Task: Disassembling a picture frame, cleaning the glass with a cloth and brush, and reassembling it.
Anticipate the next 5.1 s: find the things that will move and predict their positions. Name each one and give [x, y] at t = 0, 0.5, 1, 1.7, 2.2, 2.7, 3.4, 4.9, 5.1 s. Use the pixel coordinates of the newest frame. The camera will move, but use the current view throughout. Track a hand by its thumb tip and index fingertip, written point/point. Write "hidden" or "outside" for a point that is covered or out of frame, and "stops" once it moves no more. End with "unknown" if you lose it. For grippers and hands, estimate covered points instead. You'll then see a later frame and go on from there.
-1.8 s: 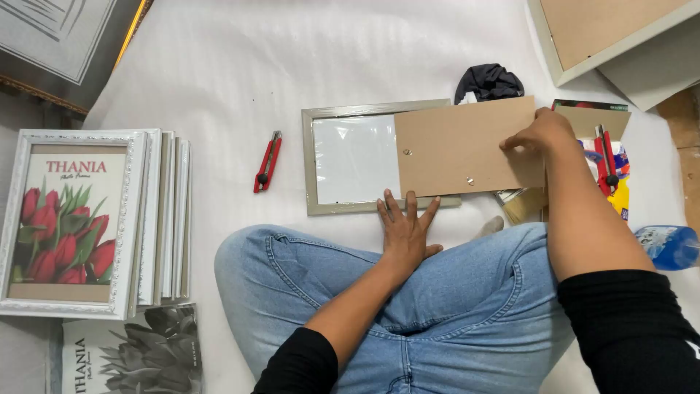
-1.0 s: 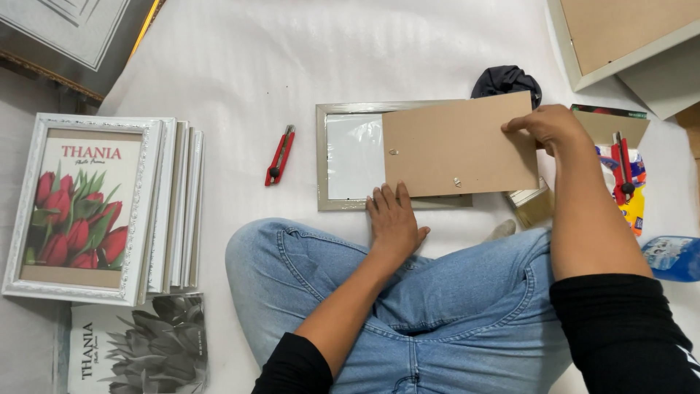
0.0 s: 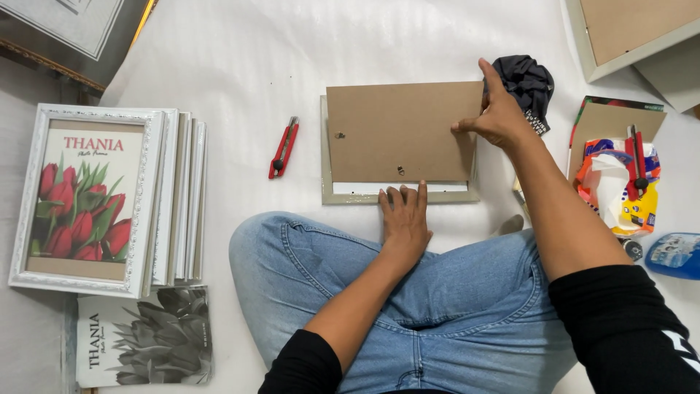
brown backing board: [402, 131] [400, 139] [447, 165] [408, 155] [404, 144] [400, 150] [405, 143] [405, 150] [402, 149]
left hand: [428, 234]/[420, 183] [428, 234]/[418, 189] [423, 227]/[416, 206] [430, 217]/[417, 212] [432, 219]/[418, 204] [435, 224]/[417, 201] [438, 234]/[419, 198] [353, 188]/[367, 162] [352, 190]/[365, 161]
right hand: [453, 127]/[478, 62] [455, 134]/[464, 91] [493, 112]/[492, 114] [459, 113]/[474, 100] [413, 162]/[427, 124] [392, 195]/[392, 162] [418, 188]/[401, 168] [476, 191]/[445, 148] [478, 192]/[447, 151]

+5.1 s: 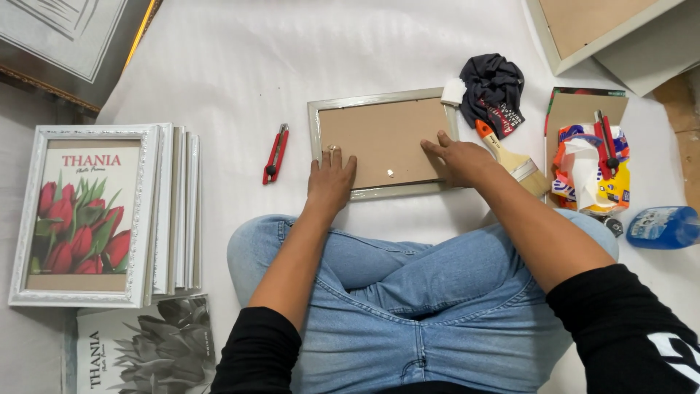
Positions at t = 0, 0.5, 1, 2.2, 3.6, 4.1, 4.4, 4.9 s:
small white tissue wad: [453, 92] [453, 92] [453, 92] [453, 92] [333, 179] [333, 180] [336, 190] [322, 116]
left hand: [341, 188]/[351, 159] [329, 189]/[341, 156] [331, 184]/[340, 158] [340, 175]/[320, 148] [320, 157]/[310, 150] [319, 154]/[310, 147] [321, 147]/[311, 144] [326, 150]/[303, 116]
right hand: [459, 178]/[426, 143] [455, 174]/[423, 145] [453, 176]/[424, 144] [447, 151]/[445, 142] [332, 200]/[332, 176] [337, 185]/[337, 179] [342, 189]/[340, 187] [328, 116]/[327, 107]

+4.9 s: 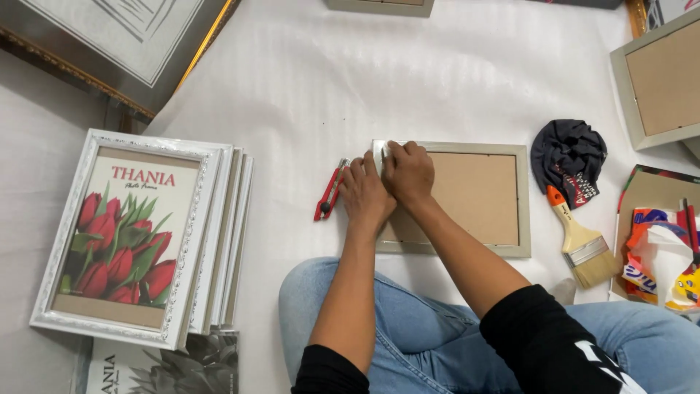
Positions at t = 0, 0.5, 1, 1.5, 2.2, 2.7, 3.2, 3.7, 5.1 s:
small white tissue wad: [380, 152] [446, 156] [511, 160] [527, 222] [396, 250] [370, 178] [420, 222] stops
left hand: [385, 195]/[366, 155] [400, 199]/[374, 161] [400, 199]/[376, 162] [398, 190]/[374, 161] [367, 157]/[340, 156] [348, 161]/[328, 156] [341, 172]/[323, 166] [388, 206]/[369, 206] [414, 254]/[396, 192]
right hand: [390, 157]/[391, 148] [432, 150]/[428, 149] [520, 157]/[519, 166] [537, 239]/[531, 236] [396, 265]/[399, 267] [371, 193]/[373, 192] [520, 227]/[527, 199] [525, 226]/[515, 210] [501, 252]/[516, 204]

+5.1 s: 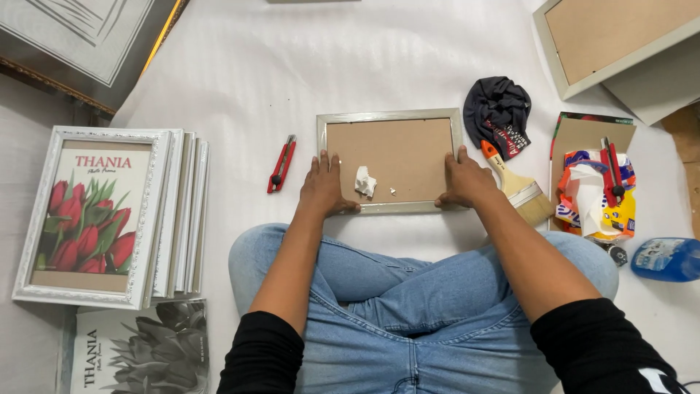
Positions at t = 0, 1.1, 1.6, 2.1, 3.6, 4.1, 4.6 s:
left hand: [356, 210]/[334, 156] [344, 170]/[341, 125] [342, 170]/[347, 125] [340, 167]/[347, 126] [327, 161]/[314, 167] [332, 162]/[316, 169] [336, 161]/[316, 166]
right hand: [438, 201]/[448, 156] [432, 173]/[439, 127] [432, 171]/[425, 121] [431, 172]/[425, 122] [470, 161]/[488, 160] [451, 160]/[468, 161] [443, 152]/[473, 154]

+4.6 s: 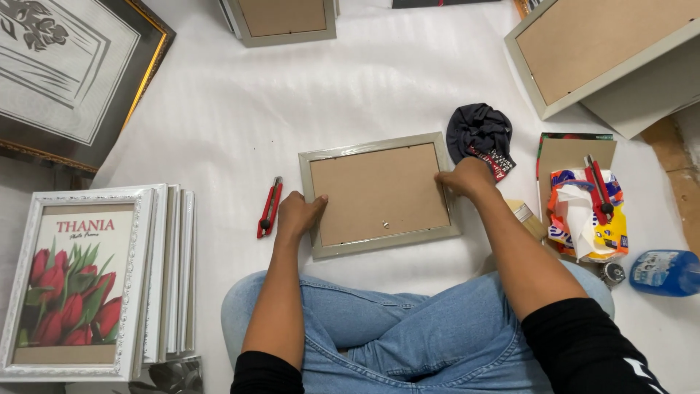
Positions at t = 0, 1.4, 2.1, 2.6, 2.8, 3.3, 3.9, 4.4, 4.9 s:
dark cloth with red and white print: [480, 138] [336, 188] [357, 156] [431, 151] [456, 152] [463, 215] [396, 262] [324, 252] [332, 221]
left hand: [325, 198]/[306, 203] [322, 198]/[311, 202] [324, 199]/[311, 202] [330, 199]/[311, 203] [331, 199]/[310, 203] [331, 197]/[312, 200] [330, 194]/[314, 197] [315, 167]/[311, 193] [312, 164]/[306, 194]
right hand: [430, 179]/[460, 179] [339, 204]/[339, 188] [346, 149]/[352, 139] [432, 140]/[435, 132] [457, 143]/[459, 135] [462, 213]/[463, 204] [392, 254]/[403, 257] [317, 264]/[326, 253] [329, 212]/[339, 209]

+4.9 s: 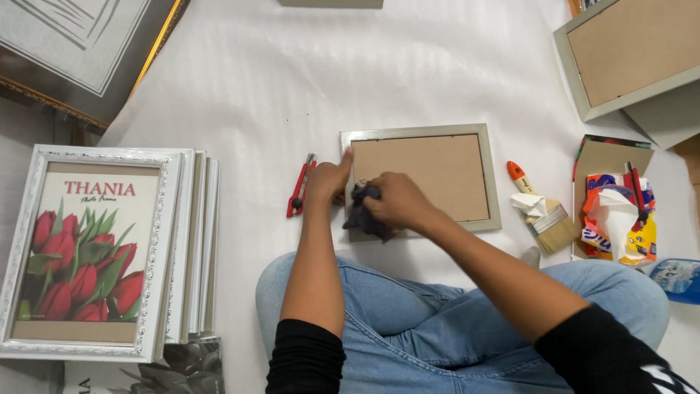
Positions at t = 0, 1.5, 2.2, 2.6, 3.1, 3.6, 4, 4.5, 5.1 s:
brown backing board: [421, 175] [441, 148] hidden hidden hidden hidden hidden hidden hidden
grey-backed picture frame with glass: [420, 178] [428, 152] [448, 116] [438, 115] [442, 117] [447, 117] [440, 122] [446, 118] [444, 116]
dark cloth with red and white print: [367, 212] [596, 151] [449, 132] [330, 129] [334, 136] [348, 138] [462, 141] [464, 139] [328, 131]
left hand: [357, 151]/[340, 182] [413, 165]/[417, 150] [478, 101]/[436, 114] [478, 99]/[436, 117] [475, 103]/[432, 117] [478, 105]/[431, 121] [474, 109]/[429, 120] [475, 100]/[434, 121] [481, 117]/[436, 114]
right hand: [367, 202]/[375, 200] [645, 131]/[643, 132] [513, 128]/[467, 113] [444, 128]/[410, 124] [434, 134]/[404, 134] [477, 134]/[442, 126] [526, 143]/[490, 135] [490, 147]/[484, 116] [434, 148]/[412, 128]

